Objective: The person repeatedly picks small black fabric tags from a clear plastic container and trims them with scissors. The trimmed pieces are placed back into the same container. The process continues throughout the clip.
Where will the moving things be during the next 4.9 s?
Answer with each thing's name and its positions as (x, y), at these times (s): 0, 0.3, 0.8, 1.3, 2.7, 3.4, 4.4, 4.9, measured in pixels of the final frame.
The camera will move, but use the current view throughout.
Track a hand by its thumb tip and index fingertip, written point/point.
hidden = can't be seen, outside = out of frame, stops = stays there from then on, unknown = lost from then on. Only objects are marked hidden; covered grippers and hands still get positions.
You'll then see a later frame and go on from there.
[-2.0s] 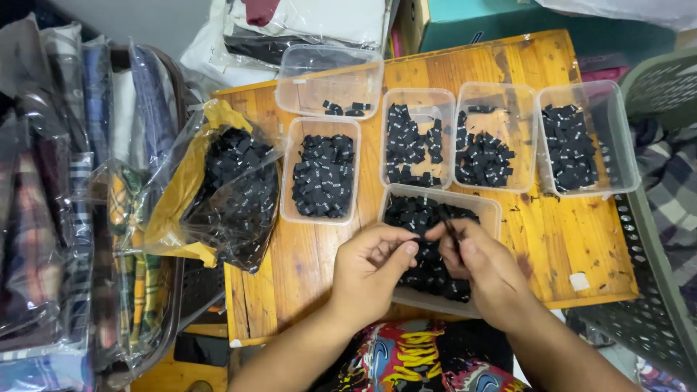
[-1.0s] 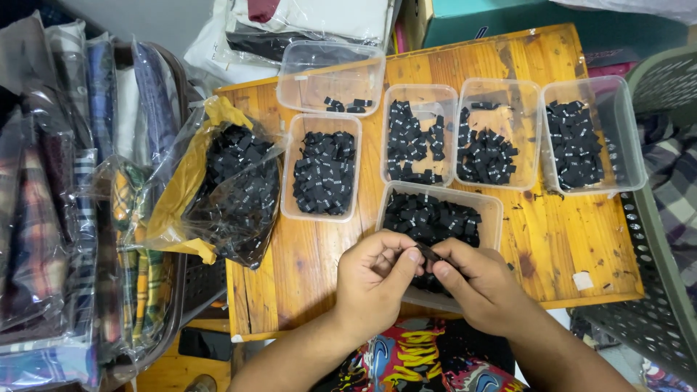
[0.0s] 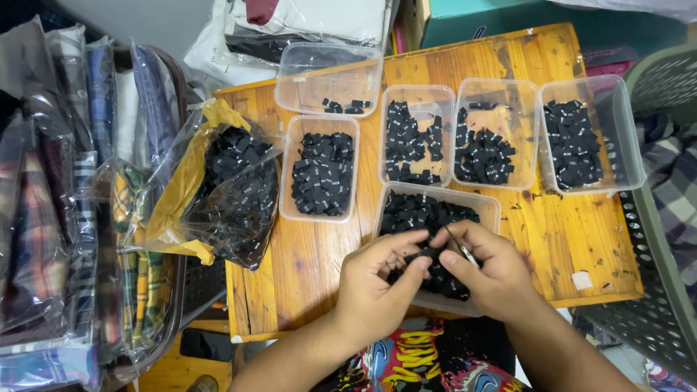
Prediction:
small black thread snips: (463, 249) (465, 251) (470, 240) (475, 245) (428, 257) stops
small black fabric tag: (426, 254) (419, 266) (428, 245) (440, 259) (420, 251) stops
left hand: (426, 261)/(425, 232) (429, 270)/(421, 217) (426, 251)/(424, 244) (432, 262)/(432, 254) (418, 255)/(420, 258) stops
right hand: (446, 254)/(435, 243) (436, 258)/(437, 260) (448, 244)/(442, 248) (452, 256)/(445, 247) (444, 267)/(427, 279) (436, 269)/(426, 280) stops

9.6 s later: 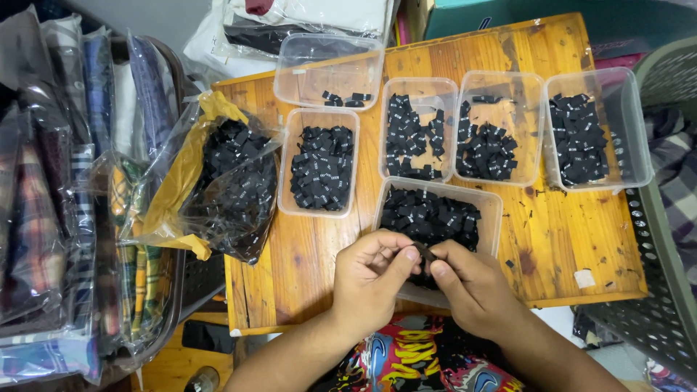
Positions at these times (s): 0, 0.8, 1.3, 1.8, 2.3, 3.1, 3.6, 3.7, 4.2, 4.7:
right hand: (436, 267)/(424, 269) (439, 259)/(430, 274) (436, 266)/(425, 273) (437, 265)/(428, 274) (438, 264)/(429, 273) (449, 254)/(433, 278) (450, 253)/(431, 279) (450, 253)/(431, 281) (444, 258)/(430, 284) (441, 259)/(430, 285)

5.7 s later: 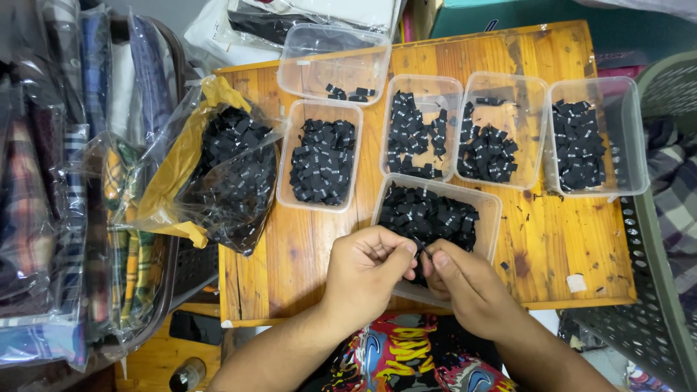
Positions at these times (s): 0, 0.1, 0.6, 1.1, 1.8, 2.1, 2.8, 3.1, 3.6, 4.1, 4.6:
small black thread snips: (426, 250) (426, 250) (427, 251) (425, 251) (424, 254) (424, 253) (424, 253) (423, 253) (430, 248) (463, 253) (488, 237)
small black fabric tag: (417, 245) (417, 245) (417, 245) (417, 246) (417, 248) (416, 248) (416, 247) (416, 247) (415, 249) (434, 256) (443, 251)
left hand: (414, 247)/(416, 256) (412, 246)/(414, 255) (413, 246)/(415, 257) (412, 248)/(414, 259) (412, 250)/(414, 262) (413, 249)/(414, 260) (411, 248)/(413, 260) (411, 248)/(413, 260) (410, 248)/(412, 259) (430, 261)/(439, 256) (417, 254)/(431, 237)
right hand: (438, 256)/(428, 282) (438, 256)/(427, 282) (440, 254)/(425, 279) (437, 255)/(424, 281) (434, 258)/(424, 284) (436, 259)/(425, 285) (436, 258)/(425, 283) (434, 257)/(425, 283) (443, 253)/(427, 278) (440, 259)/(433, 253) (460, 246)/(454, 251)

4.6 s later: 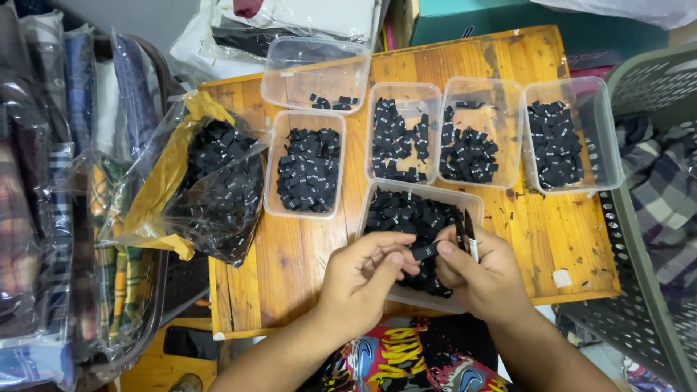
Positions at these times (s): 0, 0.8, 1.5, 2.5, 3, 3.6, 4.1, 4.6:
small black thread snips: (468, 236) (517, 166) (497, 220) (442, 253) (445, 253) (440, 251) (444, 255) (418, 257)
small black fabric tag: hidden hidden hidden (401, 264) (400, 265) (385, 258) (399, 260) (396, 246)
left hand: (399, 256)/(413, 239) (355, 256)/(363, 253) (365, 257)/(360, 270) (406, 281)/(412, 250) (409, 273)/(406, 250) (395, 256)/(390, 237) (414, 266)/(415, 246) (391, 252)/(395, 250)
right hand: (442, 247)/(437, 252) (496, 158)/(508, 175) (463, 209)/(464, 199) (413, 267)/(421, 269) (416, 267)/(416, 265) (426, 259)/(413, 258) (416, 259)/(418, 265) (429, 261)/(404, 276)

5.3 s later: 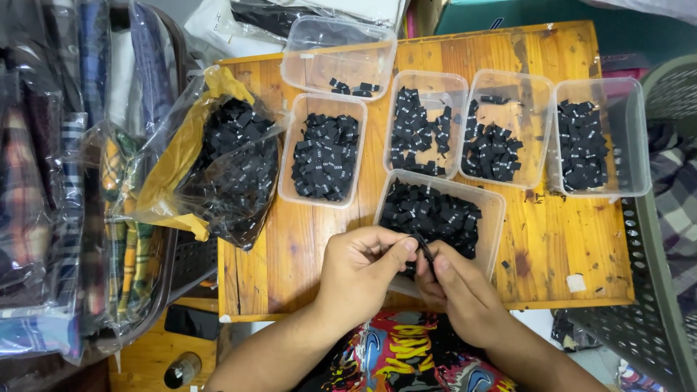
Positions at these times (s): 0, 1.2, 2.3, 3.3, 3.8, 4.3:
small black thread snips: (425, 247) (424, 249) (424, 249) (422, 246) (466, 251) (467, 239)
small black fabric tag: (414, 238) (415, 241) (416, 240) (414, 240) (425, 257) (429, 242)
left hand: (414, 243)/(419, 250) (416, 245)/(419, 252) (415, 244)/(419, 249) (414, 244)/(418, 247) (426, 264)/(426, 254) (431, 264)/(422, 229)
right hand: (438, 260)/(417, 279) (436, 259)/(422, 282) (436, 258)/(424, 285) (432, 258)/(426, 283) (439, 255)/(435, 254) (449, 247)/(439, 247)

